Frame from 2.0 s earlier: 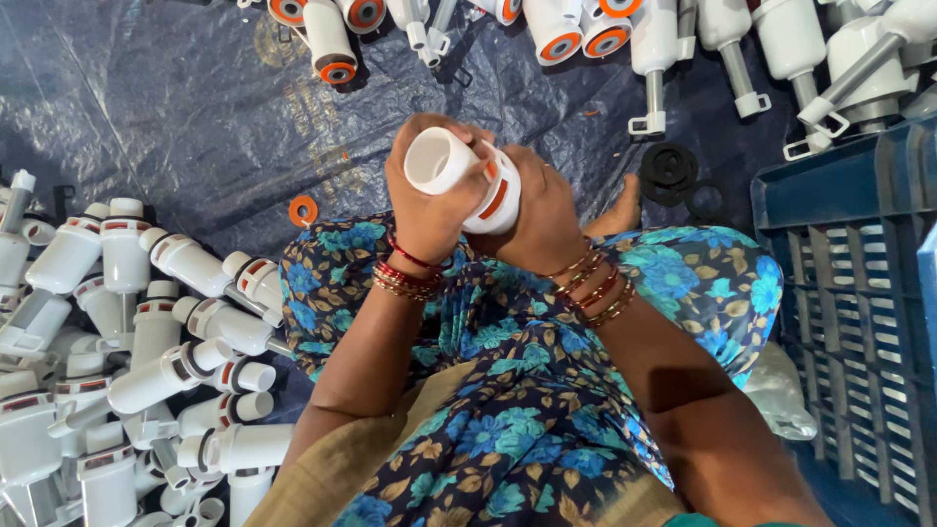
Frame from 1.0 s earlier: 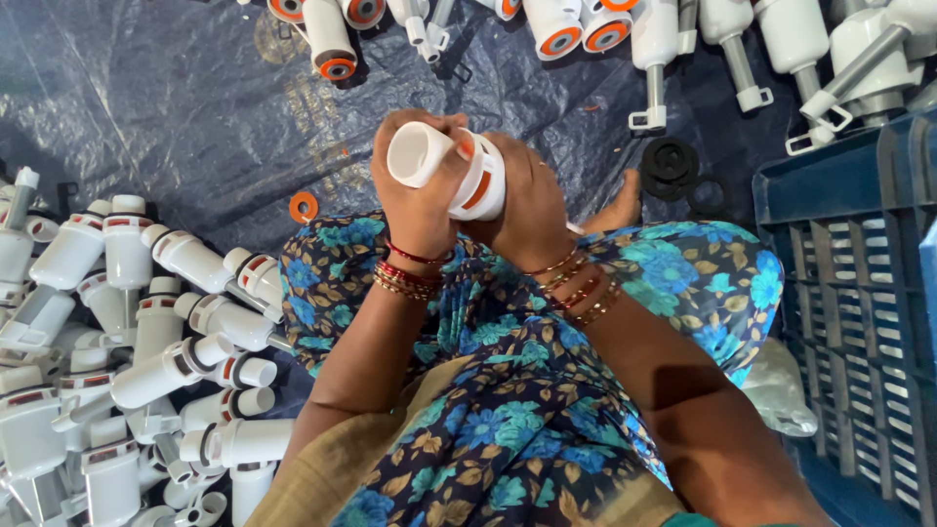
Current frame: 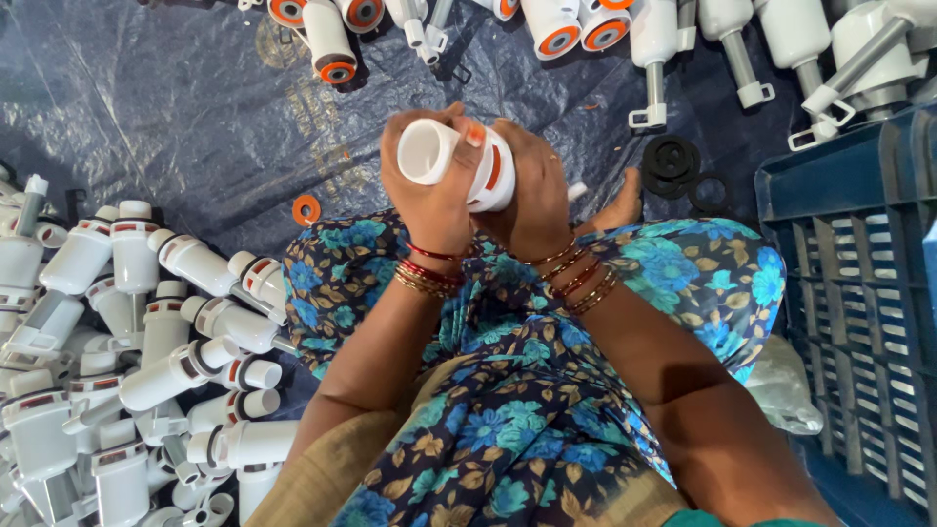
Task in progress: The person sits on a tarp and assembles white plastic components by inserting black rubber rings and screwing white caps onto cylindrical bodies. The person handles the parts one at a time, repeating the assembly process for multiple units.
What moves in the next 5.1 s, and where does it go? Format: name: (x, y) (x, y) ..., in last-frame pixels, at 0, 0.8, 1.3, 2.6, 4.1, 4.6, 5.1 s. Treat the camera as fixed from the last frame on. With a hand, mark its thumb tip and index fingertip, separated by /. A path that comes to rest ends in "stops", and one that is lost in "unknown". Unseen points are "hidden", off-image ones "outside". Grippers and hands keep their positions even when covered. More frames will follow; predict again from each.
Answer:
white valve assembly with slotted cap: (457, 162) (457, 183) (446, 163) (438, 157) (380, 159) (367, 141) (393, 163)
black rubber ring: (671, 157) (671, 157) (671, 157) (671, 157) hidden (420, 100) (399, 102)
black rubber ring: hidden hidden hidden hidden hidden (303, 98) (279, 88)
left hand: (478, 138)/(442, 123) (474, 186)/(461, 136) (462, 147)/(439, 120) (453, 138)/(425, 107) (404, 179)/(373, 129) (398, 153)/(376, 119) (409, 180)/(402, 125)
right hand: (456, 197)/(502, 124) (463, 261)/(464, 164) (449, 209)/(470, 128) (433, 201)/(477, 124) (600, 124)/(607, 130) (460, 127)/(457, 108) (430, 137)/(433, 118)

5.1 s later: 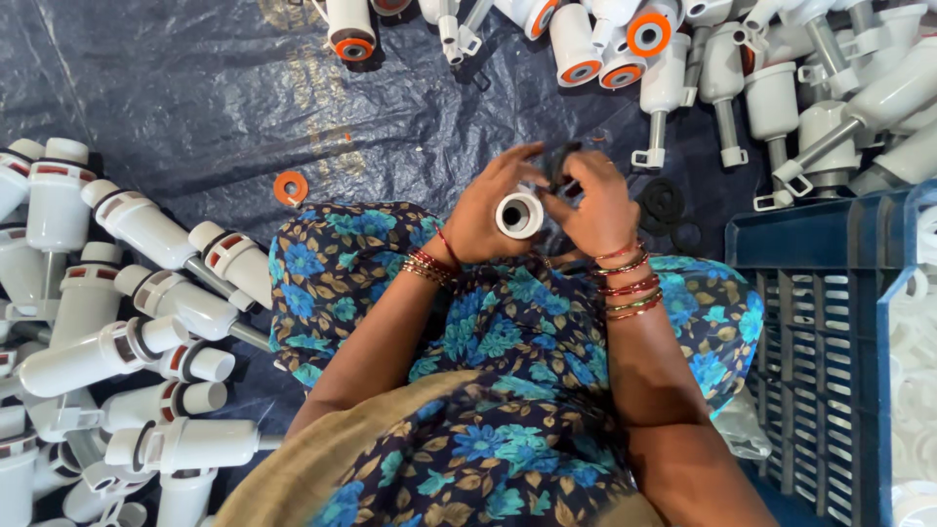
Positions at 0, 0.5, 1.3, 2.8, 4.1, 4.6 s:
white valve assembly with slotted cap: (518, 215) (510, 206) (514, 189) (386, 176) (10, 244) (10, 244)
black rubber ring: (568, 165) (693, 126) (513, 170) hidden hidden hidden
black rubber ring: (558, 162) (471, 144) stops
white cylindrical valve body with grey stem: (663, 76) (663, 76) (663, 76) (654, 96) (518, 194) (449, 177)
left hand: (531, 235)/(540, 180) (526, 226)/(539, 162) (507, 191)/(520, 146) (427, 202)/(401, 166) (482, 216)/(472, 175) (447, 205)/(421, 184)
right hand: (548, 192)/(562, 177) (690, 131)/(705, 119) (512, 197)/(516, 132) (644, 130)/(673, 96) (574, 220)/(569, 194) (641, 183)/(670, 150)

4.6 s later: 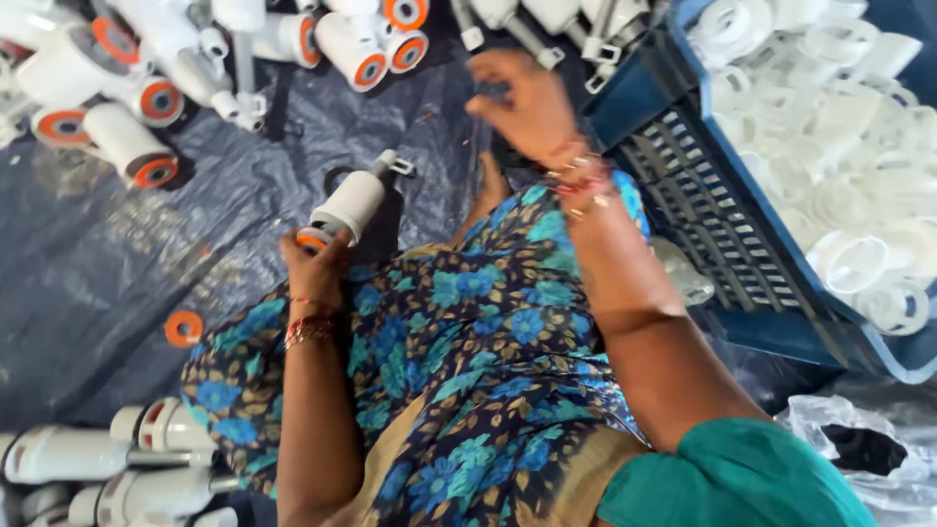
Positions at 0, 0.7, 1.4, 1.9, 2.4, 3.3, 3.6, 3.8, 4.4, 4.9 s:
white cylindrical valve body with grey stem: (351, 205) (370, 180) (346, 147) (346, 148) (355, 153) (344, 160) (359, 176) (361, 177) (344, 151) (345, 147)
white slotted plastic cap: hidden hidden (383, 190) (384, 208) (384, 211) (393, 226) (404, 244) (404, 242) (385, 198) (382, 200)
left hand: (345, 230)/(313, 226) (340, 220)/(337, 209) (366, 200)/(365, 175) (365, 197)/(369, 179) (366, 199)/(363, 179) (383, 218)/(370, 195) (396, 228)/(388, 216) (398, 224)/(387, 214) (361, 200)/(354, 178) (360, 199)/(359, 180)
right hand: (478, 112)/(482, 71) (712, 3)/outside (387, 224)/(382, 150) (397, 234)/(378, 171) (390, 207)/(382, 177) (388, 215)/(382, 190) (391, 232)/(394, 211) (389, 226)/(395, 209) (387, 172)/(385, 175) (390, 181)/(384, 167)

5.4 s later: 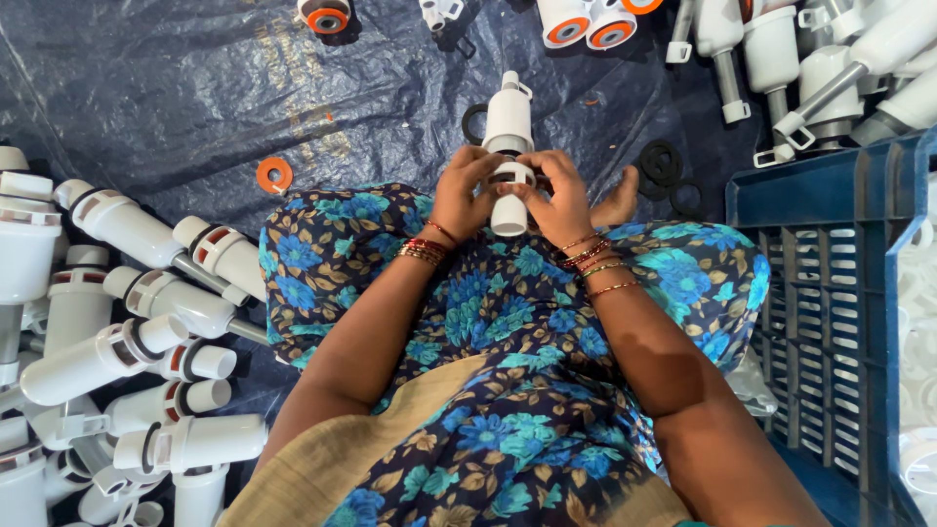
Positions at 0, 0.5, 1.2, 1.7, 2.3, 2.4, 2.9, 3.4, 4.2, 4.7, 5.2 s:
white cylindrical valve body with grey stem: (508, 120) (511, 118) (508, 114) (509, 121) (510, 115) (509, 117) (507, 124) (506, 140) (506, 125) (503, 126) (502, 140)
white slotted plastic cap: (511, 198) (512, 187) (508, 184) (511, 194) (514, 184) (510, 185) (509, 196) (508, 221) (505, 202) (501, 199) (503, 222)
left hand: (502, 186)/(500, 158) (502, 179)/(495, 154) (495, 171)/(488, 154) (506, 184)/(500, 160) (500, 175)/(496, 150) (499, 174)/(495, 153) (502, 180)/(502, 161) (505, 204)/(511, 185) (498, 189)/(498, 169) (496, 187)/(494, 167) (500, 206)/(504, 190)
right hand: (510, 184)/(522, 159) (525, 176)/(531, 155) (523, 174)/(529, 152) (522, 180)/(529, 161) (528, 170)/(531, 152) (523, 173)/(530, 152) (519, 185)/(526, 165) (507, 209)/(520, 185) (517, 195)/(526, 176) (511, 194)/(522, 173) (500, 211)/(514, 191)

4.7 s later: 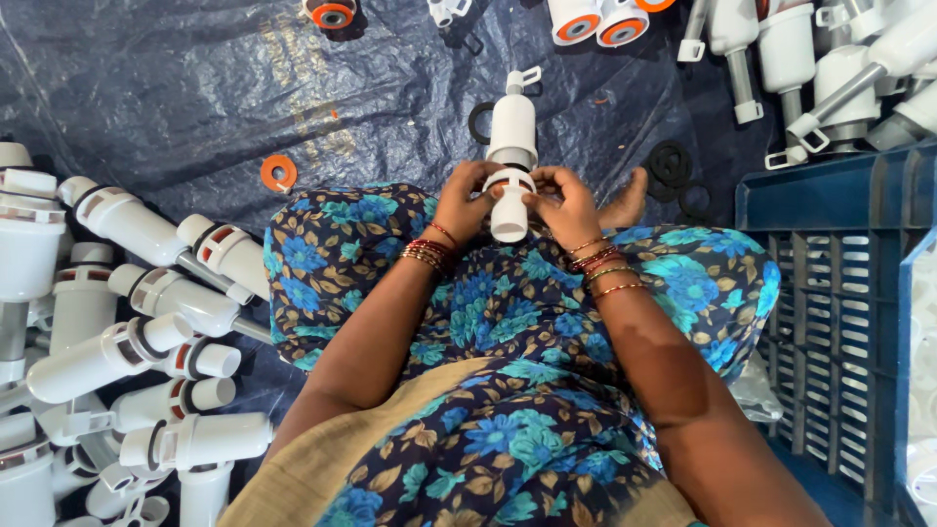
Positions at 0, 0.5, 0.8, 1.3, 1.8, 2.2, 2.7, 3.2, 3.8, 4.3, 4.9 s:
white cylindrical valve body with grey stem: (512, 129) (512, 144) (509, 146) (508, 140) (516, 129) (517, 125) (515, 141) (518, 131) (513, 145) (516, 152) (536, 170)
white slotted plastic cap: (509, 203) (511, 226) (505, 227) (509, 224) (514, 205) (510, 192) (515, 221) (514, 209) (510, 232) (508, 232) (469, 182)
left hand: (505, 191)/(502, 171) (508, 210)/(513, 194) (502, 207)/(507, 192) (508, 209)/(511, 185) (523, 237)/(517, 170) (529, 232)/(503, 161) (524, 258)/(513, 184) (524, 236)/(508, 175) (503, 219)/(509, 201) (507, 220)/(508, 195) (434, 182)/(473, 149)
right hand: (520, 198)/(531, 177) (508, 215)/(523, 195) (505, 211)/(517, 194) (514, 212)/(525, 188) (522, 201)/(533, 181) (524, 195)/(533, 175) (515, 217)/(524, 192) (524, 204)/(534, 181) (504, 227)/(521, 199) (505, 223)/(521, 199) (530, 228)/(556, 148)

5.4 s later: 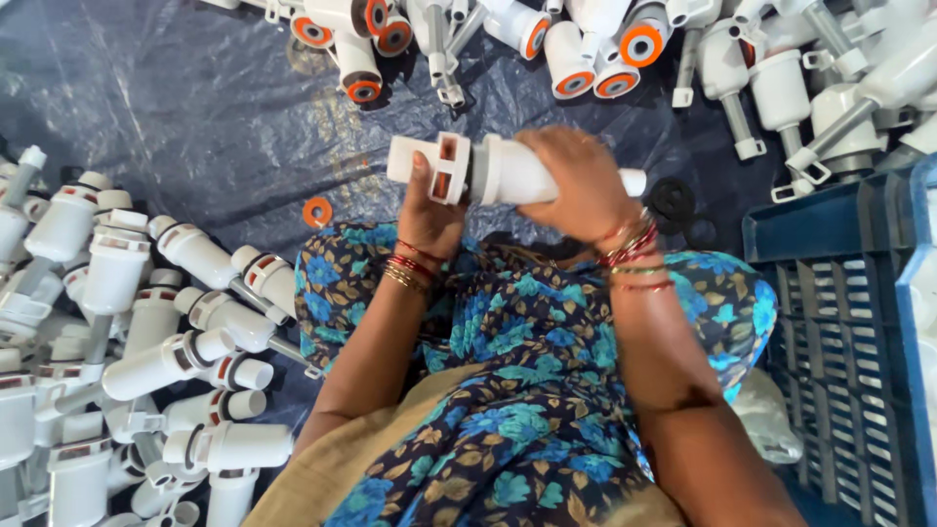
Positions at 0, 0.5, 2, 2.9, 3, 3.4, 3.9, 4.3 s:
white cylindrical valve body with grey stem: (523, 173) (525, 177) (533, 223) (522, 214) (531, 243) (526, 222) (531, 273) (530, 239)
white slotted plastic cap: (430, 165) (460, 159) (485, 186) (486, 173) (499, 193) (498, 178) (520, 205) (522, 180)
left hand: (415, 160)/(445, 143) (459, 145)/(471, 124) (507, 191)/(488, 155) (512, 163)/(491, 138) (520, 183)/(508, 147) (532, 178)/(508, 146) (541, 226)/(544, 187) (552, 189)/(543, 156)
right hand: (519, 206)/(520, 139) (512, 209)/(522, 137) (511, 259)/(510, 180) (504, 254)/(505, 179) (511, 268)/(495, 196) (511, 261)/(498, 195) (515, 279)/(501, 189) (508, 250)/(503, 176)

